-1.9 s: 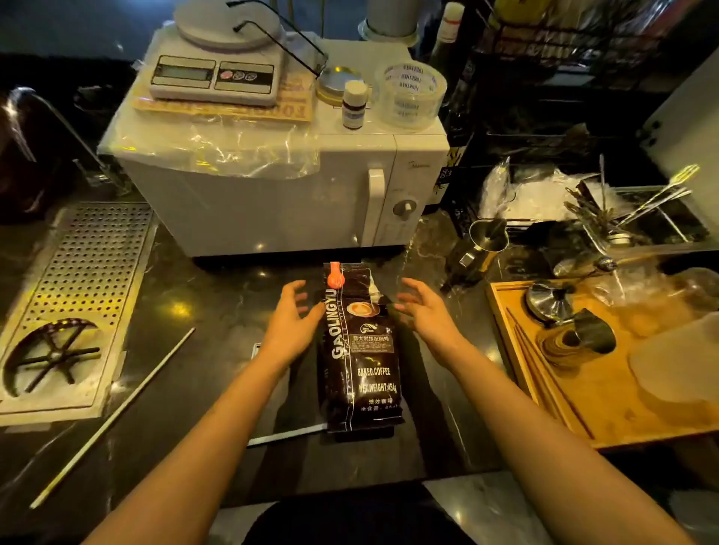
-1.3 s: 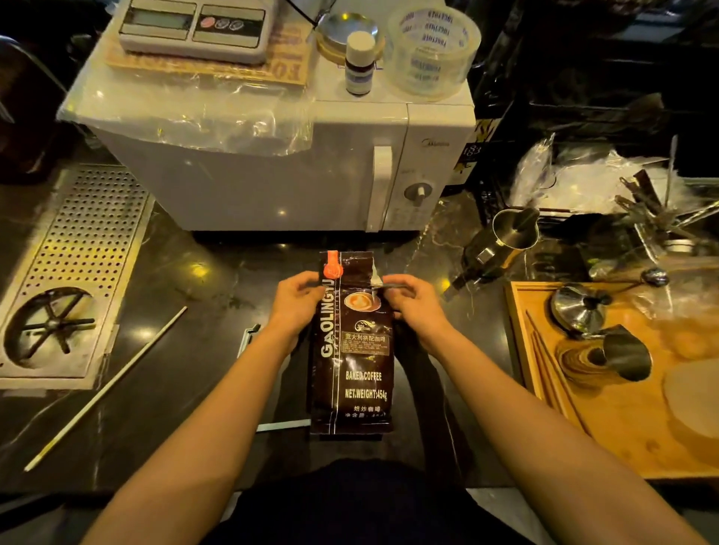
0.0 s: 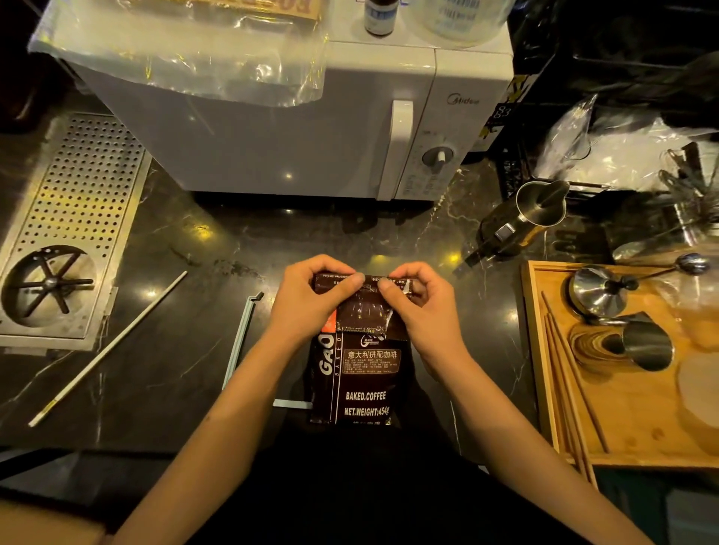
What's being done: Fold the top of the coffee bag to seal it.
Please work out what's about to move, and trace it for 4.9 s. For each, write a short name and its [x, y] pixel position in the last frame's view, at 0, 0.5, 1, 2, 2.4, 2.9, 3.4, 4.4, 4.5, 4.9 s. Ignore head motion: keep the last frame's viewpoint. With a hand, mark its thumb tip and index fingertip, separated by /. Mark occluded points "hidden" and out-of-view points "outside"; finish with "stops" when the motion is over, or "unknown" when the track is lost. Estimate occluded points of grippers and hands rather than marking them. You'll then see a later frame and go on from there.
dark brown coffee bag: [358, 349] [359, 353] [361, 353] [361, 355] [361, 357] [362, 356] [359, 354] [361, 366] [357, 360] [259, 361]
left hand: [360, 280]/[356, 274] [362, 283]/[360, 281] [351, 279]/[350, 278] [335, 280]/[343, 284] [352, 289]/[352, 283] [362, 289]/[359, 287] [347, 283]/[352, 278] [336, 311]/[342, 305] [329, 314]/[336, 308] [212, 316]/[216, 316]
right hand: [380, 285]/[386, 278] [373, 278]/[371, 281] [375, 279]/[386, 283] [397, 283]/[395, 285] [400, 280]/[395, 289] [372, 281]/[379, 286] [382, 278]/[384, 282] [402, 292]/[397, 295] [398, 292]/[394, 294] [329, 273]/[310, 254]

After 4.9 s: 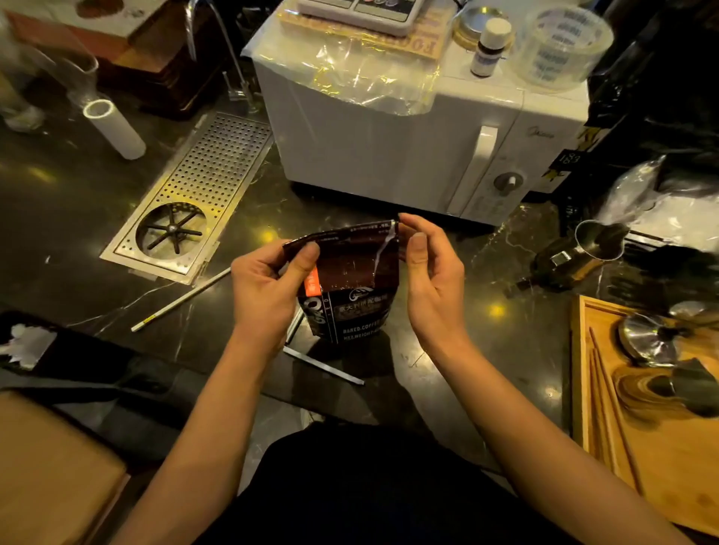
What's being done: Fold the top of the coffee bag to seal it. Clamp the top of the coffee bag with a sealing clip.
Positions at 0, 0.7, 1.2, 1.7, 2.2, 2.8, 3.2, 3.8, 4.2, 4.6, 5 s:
dark brown coffee bag: [348, 283] [196, 306] [218, 306] [321, 296] [371, 305] [373, 308] [371, 308] [368, 311] stops
light blue sealing clip: [298, 348] [306, 312] [328, 284] [419, 242] [401, 279] [385, 293] [384, 286] [370, 286] [366, 282] stops
left hand: [318, 247]/[324, 244] [148, 276]/[147, 267] [180, 277]/[178, 274] [303, 260]/[306, 253] [354, 266]/[358, 254] [356, 269]/[361, 262] [358, 269]/[360, 263] [349, 276]/[353, 274] [340, 259]/[330, 246] [332, 292]/[321, 251] [328, 280]/[324, 259]
right hand: [412, 234]/[399, 219] [277, 360]/[279, 326] [302, 313]/[300, 300] [446, 248]/[442, 234] [443, 270]/[439, 259] [428, 277]/[421, 265] [428, 274]/[424, 264] [412, 276]/[412, 259] stops

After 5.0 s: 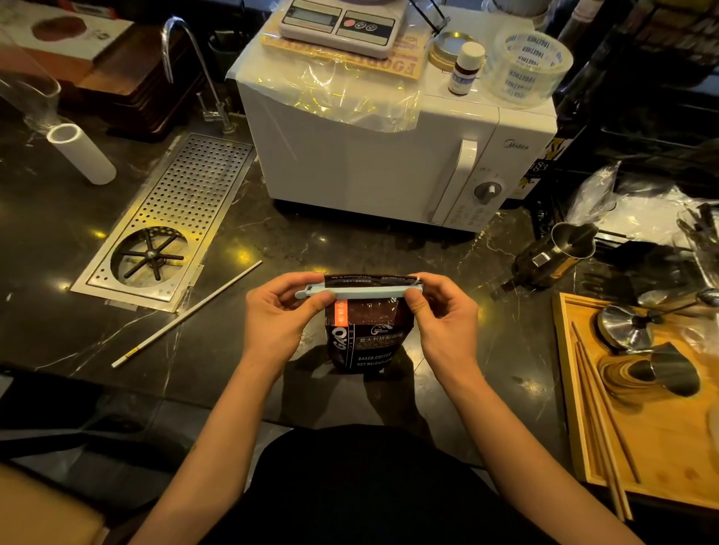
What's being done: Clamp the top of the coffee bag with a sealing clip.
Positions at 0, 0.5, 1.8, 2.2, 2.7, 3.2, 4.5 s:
light blue sealing clip: [361, 292] [355, 282] [352, 279] [351, 279] [355, 280] [359, 279] [362, 278]
left hand: [330, 296]/[324, 275] [332, 286]/[328, 259] [340, 282]/[339, 271] [339, 283]/[339, 272] [338, 285]/[337, 272] [336, 285]/[335, 273] [355, 263]/[359, 257]
right hand: [410, 289]/[411, 275] [376, 276]/[362, 252] [345, 278]/[345, 259] [342, 276]/[345, 260] [364, 280]/[360, 263] [400, 278]/[398, 261] [375, 261]/[372, 254]

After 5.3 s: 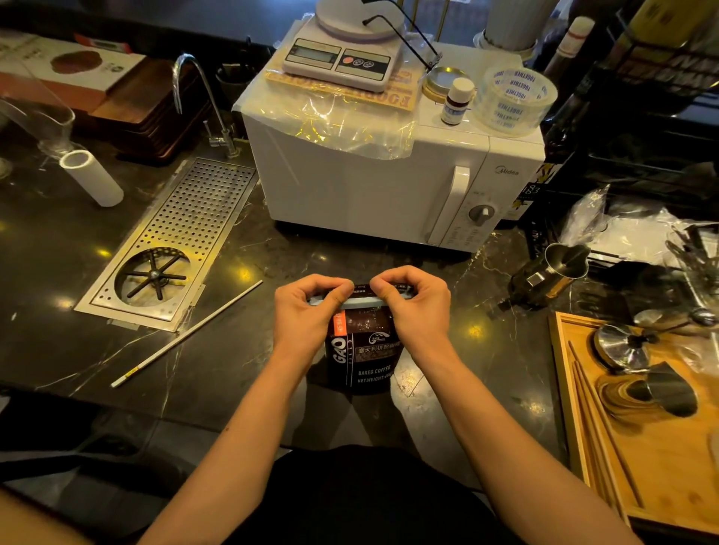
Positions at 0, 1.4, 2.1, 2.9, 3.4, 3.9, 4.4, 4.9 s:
dark brown coffee bag: [364, 338] [366, 328] [365, 322] [369, 326] [368, 332] [368, 331] [365, 328] [364, 316]
light blue sealing clip: [359, 301] [365, 279] [366, 268] [375, 275] [368, 277] [364, 279] [362, 273] [361, 259]
left hand: [351, 285]/[350, 283] [363, 260]/[363, 261] [356, 257]/[357, 250] [354, 261]/[355, 258] [363, 285]/[352, 258] [345, 281]/[340, 262] [368, 324]/[339, 288] [369, 342]/[331, 292]
right hand: [375, 279]/[375, 280] [373, 262]/[374, 263] [384, 256]/[387, 255] [404, 262]/[403, 263] [388, 280]/[391, 267] [393, 280]/[391, 269] [391, 309]/[401, 292] [372, 335]/[399, 297]

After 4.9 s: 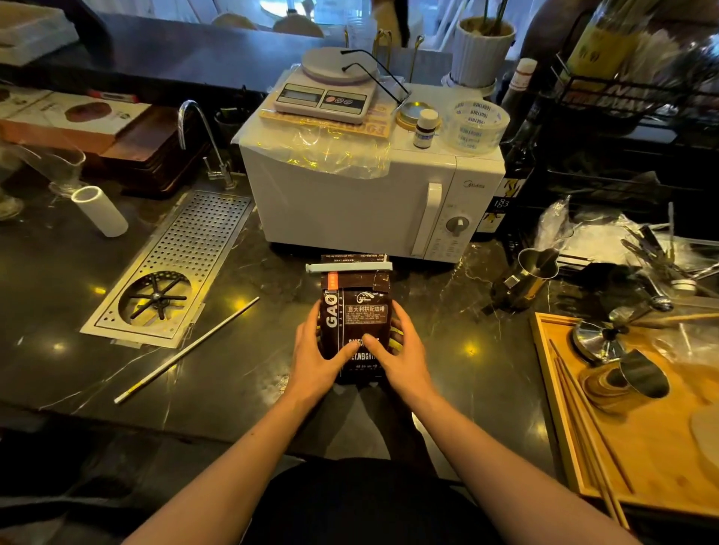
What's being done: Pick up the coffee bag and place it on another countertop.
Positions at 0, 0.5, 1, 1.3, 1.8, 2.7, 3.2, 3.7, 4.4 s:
dark brown coffee bag: [355, 319] [355, 313] [354, 258] [355, 214] [422, 225] outside hidden hidden hidden
light blue sealing clip: [349, 267] [349, 263] [351, 205] [357, 155] [430, 153] outside hidden hidden hidden
left hand: [360, 343]/[323, 300] [356, 335]/[323, 297] [354, 284]/[319, 242] [352, 249]/[317, 197] [415, 268]/[377, 198] outside outside unknown
right hand: [363, 337]/[386, 301] [366, 330]/[386, 297] [364, 280]/[391, 248] [366, 243]/[403, 210] [430, 264]/[481, 223] outside unknown

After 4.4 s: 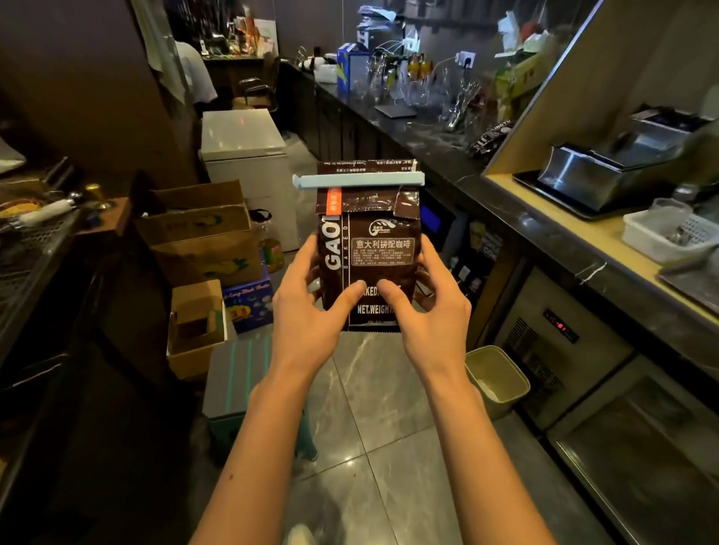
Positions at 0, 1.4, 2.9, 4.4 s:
dark brown coffee bag: [368, 246] [407, 112] [464, 107] [481, 138]
light blue sealing clip: [358, 180] [406, 86] [473, 92] [493, 130]
left hand: [363, 283]/[324, 228] [402, 128]/[387, 107] [453, 112]/[455, 102] [470, 138]/[477, 136]
right hand: [382, 278]/[420, 231] [409, 126]/[425, 109] [457, 115]/[479, 110] [474, 142]/[486, 143]

